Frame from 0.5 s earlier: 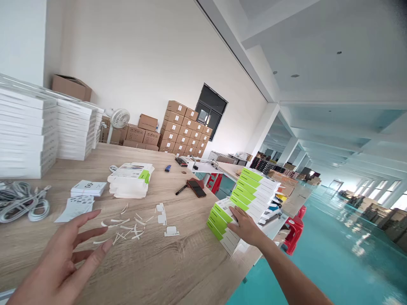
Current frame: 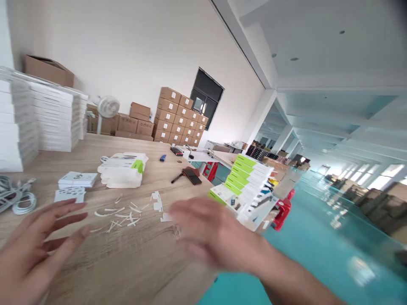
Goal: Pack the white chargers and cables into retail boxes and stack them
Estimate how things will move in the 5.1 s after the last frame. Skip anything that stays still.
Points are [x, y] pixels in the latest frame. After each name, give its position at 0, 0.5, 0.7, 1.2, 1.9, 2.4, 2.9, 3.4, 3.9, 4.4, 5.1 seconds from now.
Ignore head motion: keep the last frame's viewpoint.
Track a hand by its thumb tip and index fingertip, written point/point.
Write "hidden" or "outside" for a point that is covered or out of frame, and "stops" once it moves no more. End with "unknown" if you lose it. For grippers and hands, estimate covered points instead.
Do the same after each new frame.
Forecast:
white and green retail box: [124, 162] [124, 162] [117, 164] [117, 171] [84, 274] [92, 285] [106, 284] [109, 275] [104, 278] stops
white plastic hang tab: [167, 217] [167, 217] [167, 217] [167, 217] [167, 217] [167, 217] [167, 217] [167, 217] [157, 210] [114, 227] [109, 247]

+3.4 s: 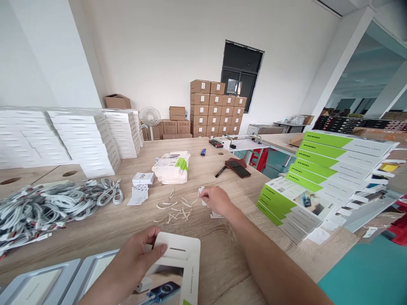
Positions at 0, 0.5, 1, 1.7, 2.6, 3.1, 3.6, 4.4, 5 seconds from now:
white and green retail box: [169, 273] [166, 274] [159, 282] [159, 282] [159, 282] [148, 271] [137, 271] [141, 270] [150, 266]
white plastic hang tab: [216, 214] [205, 205] [169, 222] [168, 239] [164, 230] [166, 218] [159, 226] hidden hidden
left hand: [169, 241]/[166, 249] [165, 239]/[167, 228] [168, 233]/[168, 249] [164, 236]/[166, 252] [160, 231]/[151, 249] [153, 226]/[151, 215] [146, 220]/[149, 216] [154, 231]/[149, 214] [159, 227]/[153, 217]
right hand: [203, 202]/[198, 202] [202, 207]/[204, 206] [169, 220]/[170, 218] [166, 233]/[167, 243] [185, 208]/[177, 207] [176, 215]/[171, 216] [171, 228]/[164, 231] [170, 230]/[164, 209] [170, 227]/[168, 212]

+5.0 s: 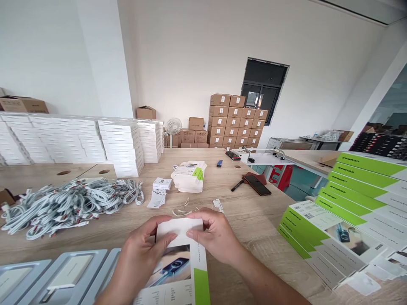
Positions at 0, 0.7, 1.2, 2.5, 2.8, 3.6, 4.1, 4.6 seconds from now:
white and green retail box: [175, 265] [176, 242] [183, 247] [185, 247] [184, 256] [189, 260] [191, 259] [180, 250]
white plastic hang tab: hidden hidden hidden hidden hidden hidden [195, 220] [182, 213]
left hand: [179, 231]/[173, 221] [146, 212]/[165, 208] [160, 231]/[176, 225] [168, 221]/[165, 206] [167, 229]/[169, 209] [172, 237]/[177, 217] [175, 233]/[172, 208] [164, 221]/[162, 206]
right hand: [188, 234]/[186, 219] [201, 214]/[201, 206] [189, 231]/[195, 221] [197, 213]/[192, 213] [200, 208]/[195, 205] [198, 213]/[199, 219] [192, 227]/[200, 233] [195, 223]/[185, 227]

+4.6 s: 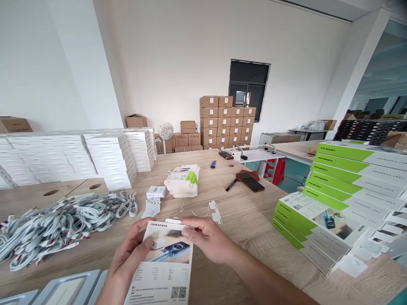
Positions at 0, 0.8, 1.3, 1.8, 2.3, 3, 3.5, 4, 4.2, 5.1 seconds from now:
white and green retail box: [163, 263] [177, 278] [176, 285] [164, 245] [156, 222] [121, 202] [137, 208] [174, 221] [171, 219] [172, 256]
plastic tray with charger and cable: [102, 287] [102, 287] [102, 287] [102, 287] [102, 287] outside [189, 209] [204, 198] [193, 198] hidden
white plastic hang tab: [173, 221] [182, 245] [191, 270] [149, 236] [127, 219] [82, 231] [104, 234] [144, 238] [142, 239] outside
small white paper leaflet: [151, 208] [151, 208] [143, 213] [163, 192] [172, 225] hidden hidden hidden hidden hidden
left hand: [154, 233]/[153, 217] [167, 256]/[170, 233] outside/[171, 270] [136, 236]/[144, 222] [134, 227]/[135, 223] [104, 229]/[106, 221] [131, 227]/[128, 219] [168, 238]/[166, 224] [166, 237]/[163, 223] [156, 231]/[152, 216]
right hand: [185, 230]/[176, 235] [184, 235]/[187, 241] [151, 227]/[145, 215] [174, 188]/[173, 187] [196, 214]/[190, 212] outside/[126, 287] [200, 210]/[203, 193] [213, 201]/[218, 188] [203, 203]/[205, 192] [185, 220]/[182, 209]

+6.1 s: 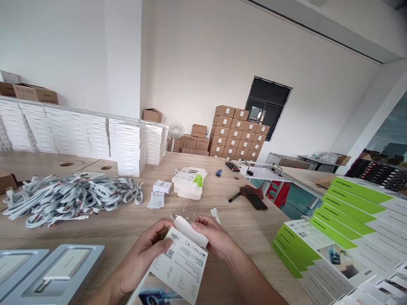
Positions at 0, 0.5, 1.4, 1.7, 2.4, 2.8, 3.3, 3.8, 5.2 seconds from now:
white and green retail box: [321, 247] [321, 247] [321, 247] [321, 247] [330, 241] [323, 240] [329, 241] stops
white and green retail box: [172, 271] [171, 271] [169, 256] [167, 222] [327, 234] [322, 235] [328, 238] stops
white and green retail box: [189, 176] [189, 176] [189, 176] [189, 176] [189, 176] [189, 176] [185, 176] [162, 205] [179, 288]
left hand: [173, 237]/[178, 232] [172, 235]/[175, 219] [162, 219]/[161, 212] [158, 215]/[150, 211] [180, 244]/[179, 220] [181, 246]/[183, 229] [172, 255]/[171, 267] [135, 204]/[149, 208] [181, 265]/[182, 263]
right hand: [193, 226]/[192, 226] [186, 234]/[188, 236] [192, 222]/[188, 209] [169, 261]/[182, 209] [331, 249]/[325, 228] [328, 262]/[324, 234] [198, 190]/[194, 180] [185, 224]/[175, 220] [193, 270]/[190, 276]

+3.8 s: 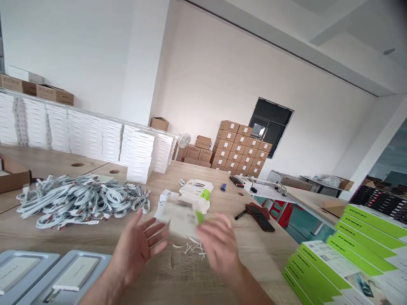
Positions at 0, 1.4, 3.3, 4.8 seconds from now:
white and green retail box: [181, 217] outside outside outside
white plastic hang tab: [225, 243] [225, 243] [183, 286] [189, 278]
white plastic hang tab: [222, 230] [222, 230] [210, 278] hidden
left hand: [152, 212]/[162, 218] [195, 286]/[197, 283] [204, 272]/[199, 293] [202, 272]/[198, 302]
right hand: [201, 240]/[191, 233] [206, 293]/[203, 300] [205, 276]/[202, 276] [205, 262]/[199, 260]

